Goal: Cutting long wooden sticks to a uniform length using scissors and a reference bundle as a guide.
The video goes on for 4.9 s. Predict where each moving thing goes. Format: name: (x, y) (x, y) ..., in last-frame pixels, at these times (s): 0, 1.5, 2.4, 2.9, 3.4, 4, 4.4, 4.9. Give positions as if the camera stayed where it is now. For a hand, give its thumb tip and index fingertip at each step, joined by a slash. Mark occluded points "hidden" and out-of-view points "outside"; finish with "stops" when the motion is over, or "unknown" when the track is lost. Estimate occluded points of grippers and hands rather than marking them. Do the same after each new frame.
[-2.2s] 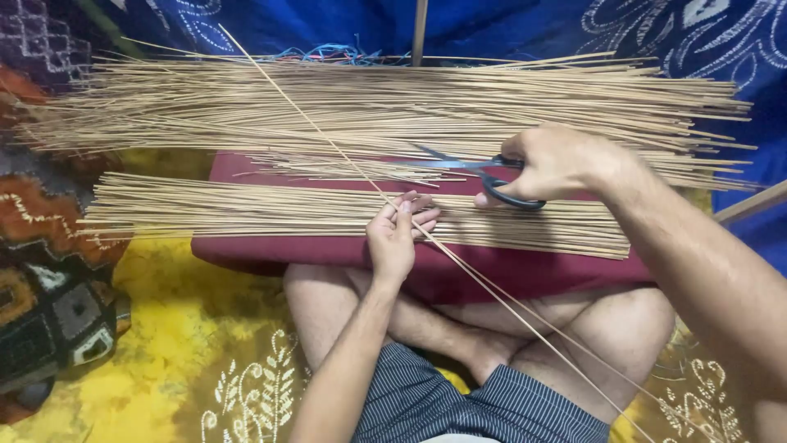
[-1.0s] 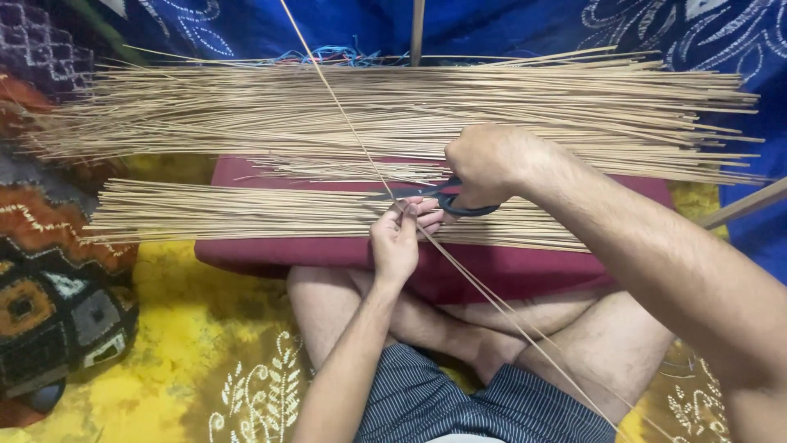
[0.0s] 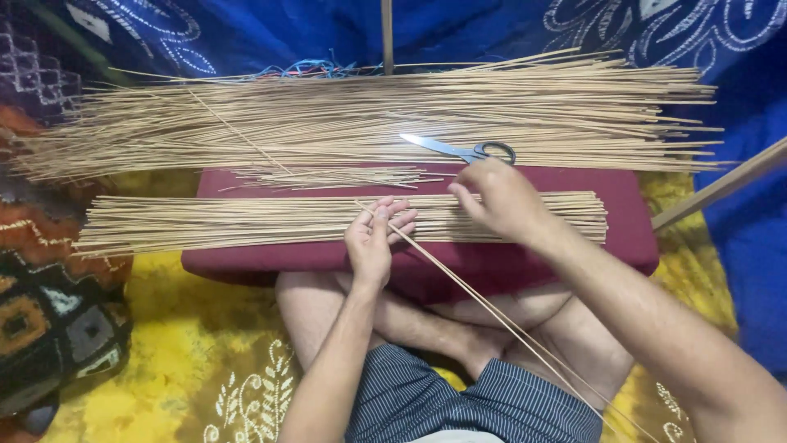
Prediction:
pair of long thin wooden sticks: (480, 299) (586, 234) (440, 207) (382, 208) (384, 207) hidden hidden hidden
left hand: (379, 210)/(388, 197) (411, 232)/(418, 228) (411, 216)/(418, 215) (413, 215)/(418, 213) (419, 221)/(424, 211) (419, 222)/(421, 203) (422, 230)/(423, 206) (419, 231)/(420, 206)
right hand: (459, 190)/(459, 185) (512, 234)/(505, 235) (567, 219)/(561, 203) (611, 216)/(618, 203) (612, 219)/(618, 205) (602, 234)/(636, 198) (574, 246)/(626, 204) (576, 231)/(620, 191)

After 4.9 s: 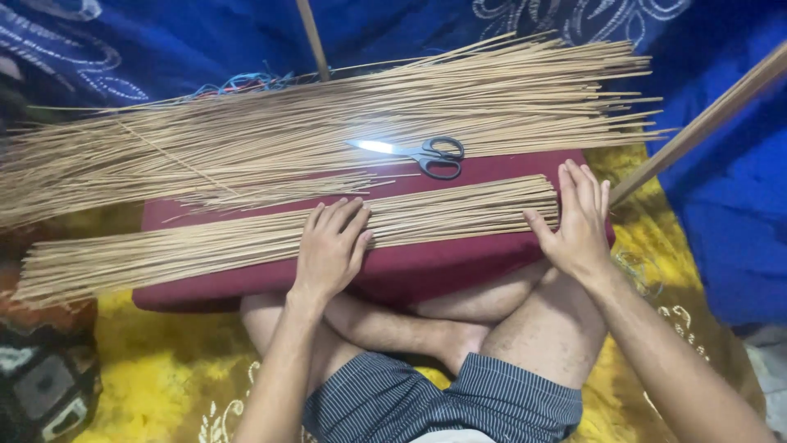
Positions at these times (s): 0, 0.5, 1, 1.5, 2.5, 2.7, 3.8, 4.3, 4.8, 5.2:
short thin wooden stick piece: (177, 159) (177, 159) (176, 158) (152, 105) (261, 191) (263, 192) hidden hidden hidden hidden
left hand: (371, 232)/(370, 207) (219, 209)/(220, 199) (202, 212)/(206, 198) (205, 214)/(211, 202) (205, 213)/(212, 203) (206, 213)/(213, 203) (302, 160)/(302, 153) (305, 151)/(305, 146) (305, 128)/(305, 128) (294, 143)/(297, 140)
right hand: (524, 213)/(560, 169) (312, 210)/(314, 201) (238, 186)/(248, 188) (238, 163)/(240, 166) (313, 202)/(309, 184) (316, 203)/(309, 188) (397, 121)/(396, 113) (374, 125)/(375, 121) (371, 125)/(370, 121) (379, 130)/(375, 125)

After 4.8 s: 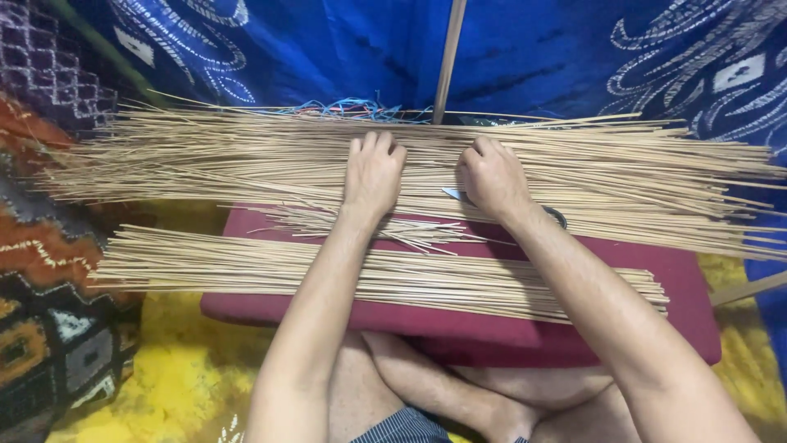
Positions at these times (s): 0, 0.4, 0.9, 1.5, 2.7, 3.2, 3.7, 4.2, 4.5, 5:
pair of long thin wooden sticks: hidden (427, 163) (459, 259) (414, 267) (405, 259) (405, 264) (393, 272) (392, 273) (396, 278) (398, 295)
left hand: (397, 159)/(397, 158) (390, 179)/(394, 177) (444, 266)/(462, 259) (418, 277)/(429, 275) (487, 276)/(492, 277) (487, 277)/(496, 276) (482, 283)/(495, 278) (487, 289)/(500, 286) (493, 295)/(504, 295) (495, 303)/(505, 303)
right hand: (464, 168)/(465, 164) (479, 180)/(477, 175) (483, 265)/(482, 264) (561, 284)/(559, 277) (639, 298)/(638, 293) (670, 303)/(666, 297) (679, 278)/(691, 258) (678, 280)/(702, 253) (684, 282)/(712, 256) (718, 304)/(777, 265)

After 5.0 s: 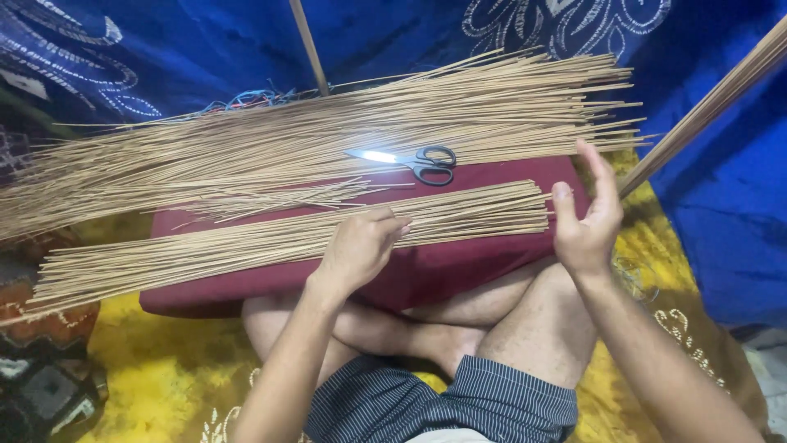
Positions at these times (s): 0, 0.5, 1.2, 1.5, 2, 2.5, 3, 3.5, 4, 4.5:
pair of long thin wooden sticks: (314, 241) (346, 244) (435, 238) (449, 243) (460, 247) (515, 275) (508, 275) (485, 257) (426, 252) (422, 266)
left hand: (397, 231)/(407, 230) (423, 242)/(428, 224) (392, 239)/(392, 226) (388, 241)/(389, 232) (357, 244)/(362, 229) (384, 255)/(387, 231) (375, 250)/(376, 223) (343, 230)/(334, 215) (343, 207)/(347, 183) (338, 221)/(343, 205)
right hand: (557, 183)/(585, 140) (477, 243)/(473, 242) (483, 251)/(482, 248) (460, 258)/(455, 246) (475, 255)/(473, 250) (447, 265)/(443, 265) (438, 261)/(428, 257) (456, 248)/(448, 248) (439, 251)/(432, 266) (443, 180)/(444, 168)

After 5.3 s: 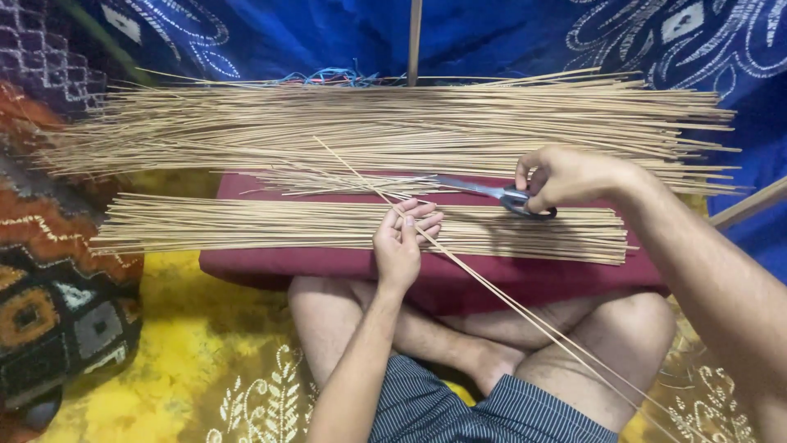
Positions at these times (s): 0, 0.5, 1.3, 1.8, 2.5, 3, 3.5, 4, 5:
black-handled scissors: (502, 194) (461, 208) (431, 208) (434, 207) (427, 213) (435, 207) (500, 158) (496, 170) (496, 170)
pair of long thin wooden sticks: (480, 279) (479, 281) (478, 280) (480, 281) (484, 289) (509, 317) (514, 320) (522, 319) (639, 261)
left hand: (407, 217)/(414, 201) (407, 221)/(417, 207) (411, 219)/(427, 217) (411, 219)/(428, 218) (411, 222)/(425, 224) (410, 222)/(427, 214) (410, 224)/(421, 209) (405, 215)/(416, 201) (460, 247)/(469, 229)
right hand: (532, 210)/(525, 195) (473, 242)/(508, 219) (458, 221)/(478, 202) (458, 226)/(480, 200) (454, 231)/(468, 208) (463, 221)/(467, 197) (528, 187)/(533, 172) (471, 236)/(465, 239) (493, 248)/(484, 246)

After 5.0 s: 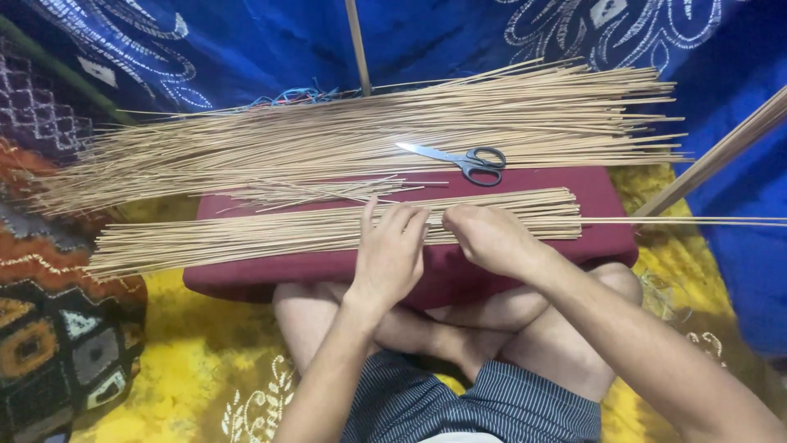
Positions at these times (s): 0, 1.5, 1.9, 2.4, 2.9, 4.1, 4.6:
pair of long thin wooden sticks: (584, 220) (364, 208) (368, 207) hidden hidden hidden hidden
left hand: (424, 227)/(429, 209) (391, 217)/(398, 214) (391, 219)/(401, 217) (396, 217)/(400, 207) (404, 223)/(402, 202) stops
right hand: (457, 227)/(450, 227) (583, 204)/(578, 196) (593, 207)/(588, 197) (607, 197)/(598, 190) (556, 238)/(603, 190) (565, 251)/(590, 218) (562, 250)/(593, 208)

